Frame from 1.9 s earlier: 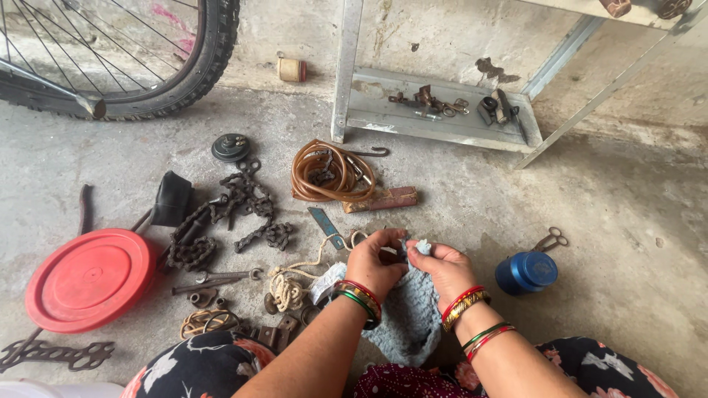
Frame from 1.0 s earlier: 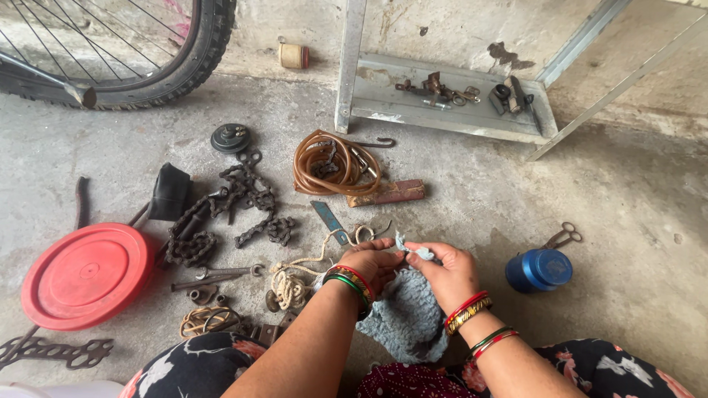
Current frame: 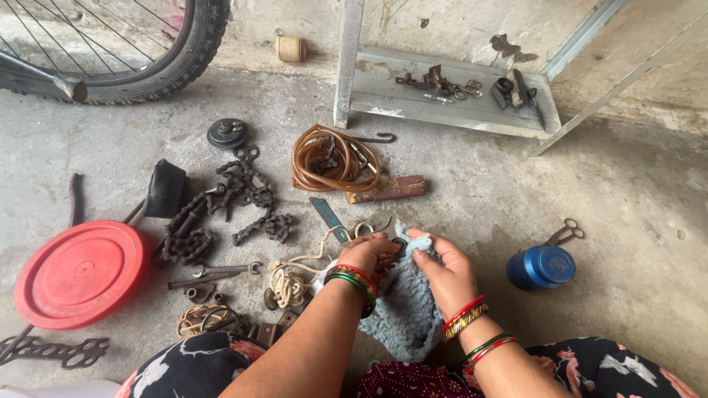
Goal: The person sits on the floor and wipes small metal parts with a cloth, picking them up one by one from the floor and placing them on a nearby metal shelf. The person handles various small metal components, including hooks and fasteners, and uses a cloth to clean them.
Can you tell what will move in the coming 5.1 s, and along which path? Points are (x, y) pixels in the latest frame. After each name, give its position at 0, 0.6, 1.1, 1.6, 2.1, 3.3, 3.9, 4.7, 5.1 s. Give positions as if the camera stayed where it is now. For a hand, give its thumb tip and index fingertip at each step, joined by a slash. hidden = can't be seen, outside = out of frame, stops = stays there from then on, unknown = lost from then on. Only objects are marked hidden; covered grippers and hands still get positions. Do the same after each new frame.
right hand: (414, 254)/(411, 235) (426, 251)/(423, 243) (407, 260)/(406, 239) (430, 242)/(429, 229) (419, 250)/(417, 239) (413, 256)/(411, 240) (404, 255)/(410, 215) (423, 245)/(429, 211) (400, 261)/(405, 236)

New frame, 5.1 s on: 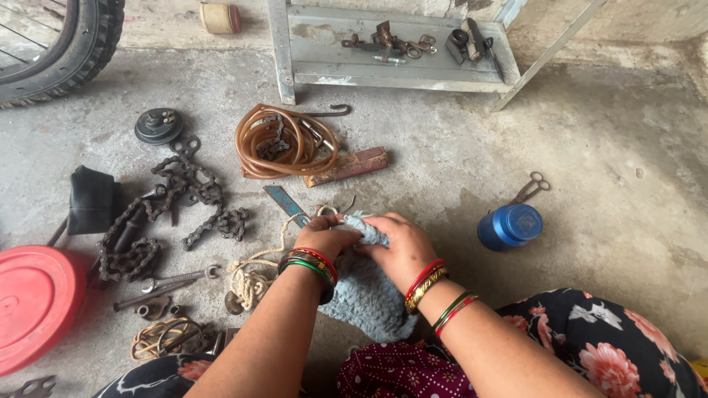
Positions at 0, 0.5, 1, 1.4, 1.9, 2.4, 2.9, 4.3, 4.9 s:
light blue knitted cloth: (367, 294) (369, 296) (373, 290) (373, 295) (362, 294) (362, 289) (359, 287) (371, 292) (390, 255)
small dark metal nut: (358, 232) (349, 233) (342, 233) (349, 231) (359, 228) (344, 218) hidden (338, 225) (375, 167)
left hand: (356, 232)/(346, 217) (355, 238)/(346, 218) (338, 227)/(329, 217) (357, 235)/(356, 221) (351, 228)/(345, 213) (342, 220)/(333, 207) (337, 219)/(328, 207) (332, 225)/(318, 210) (359, 176)/(345, 154)
right hand: (363, 248)/(365, 220) (370, 249)/(375, 234) (373, 238)/(378, 217) (375, 244)/(377, 232) (369, 240)/(371, 220) (360, 230)/(368, 210) (356, 232)/(362, 210) (386, 237)/(384, 210) (375, 180)/(360, 160)

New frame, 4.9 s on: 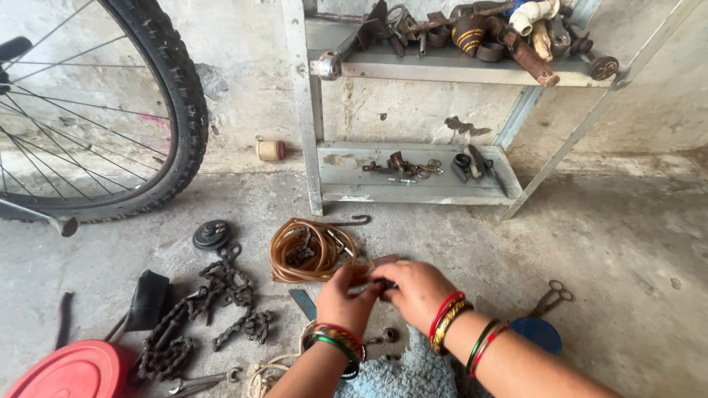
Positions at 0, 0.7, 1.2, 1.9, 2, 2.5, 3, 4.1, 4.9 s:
small dark metal nut: (383, 287) (413, 188) (419, 177) (428, 143) (428, 143) (428, 143) hidden hidden hidden
left hand: (375, 289)/(364, 268) (402, 218)/(401, 183) (411, 212)/(400, 181) (422, 225)/(409, 183) (425, 239)/(413, 189) (438, 370)/(413, 285) outside/(383, 335) outside (285, 378)/(284, 342)
right hand: (387, 294)/(374, 276) (411, 197)/(411, 187) (419, 187)/(423, 177) (417, 208)/(412, 180) (418, 220)/(416, 188) (422, 339)/(422, 302) outside/(426, 340) outside (358, 367)/(315, 340)

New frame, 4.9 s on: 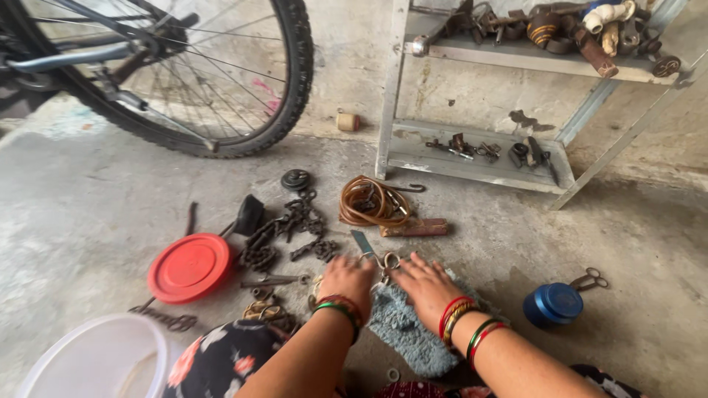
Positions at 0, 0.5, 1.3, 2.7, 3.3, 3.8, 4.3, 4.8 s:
red plastic lid: (190, 266) (190, 266) (190, 266) (190, 266) (190, 266) (194, 254) (208, 249) (208, 249)
long dark bicycle chain: (279, 230) (279, 230) (279, 230) (304, 218) (285, 221) (293, 223) (329, 240) (350, 229)
short dark chain piece: (317, 251) (317, 251) (332, 237) hidden hidden hidden hidden hidden
black rubber tube piece: (249, 214) (249, 214) (249, 214) (249, 214) (257, 211) (277, 214) (320, 223) (315, 220)
white rope bundle: hidden (334, 285) (360, 263) (410, 251) (410, 251) (410, 251) (410, 251) (403, 241)
tan cord bundle: (263, 312) (277, 296) (299, 264) hidden (291, 283) stops
dark metal rod: (263, 285) (263, 285) (278, 260) hidden hidden hidden (263, 259) (263, 259)
left hand: (368, 288)/(368, 266) (313, 305)/(296, 285) (346, 280)/(329, 237) (310, 238)/(300, 196) (280, 241)/(239, 193) (285, 252)/(260, 199) (314, 256)/(305, 204) (312, 260)/(302, 207)
right hand: (421, 292)/(391, 268) (370, 304)/(347, 285) (390, 287)/(366, 272) (341, 251)/(335, 221) (306, 248)/(288, 229) (307, 247)/(292, 224) (336, 254)/(324, 233) (374, 272)/(364, 247)

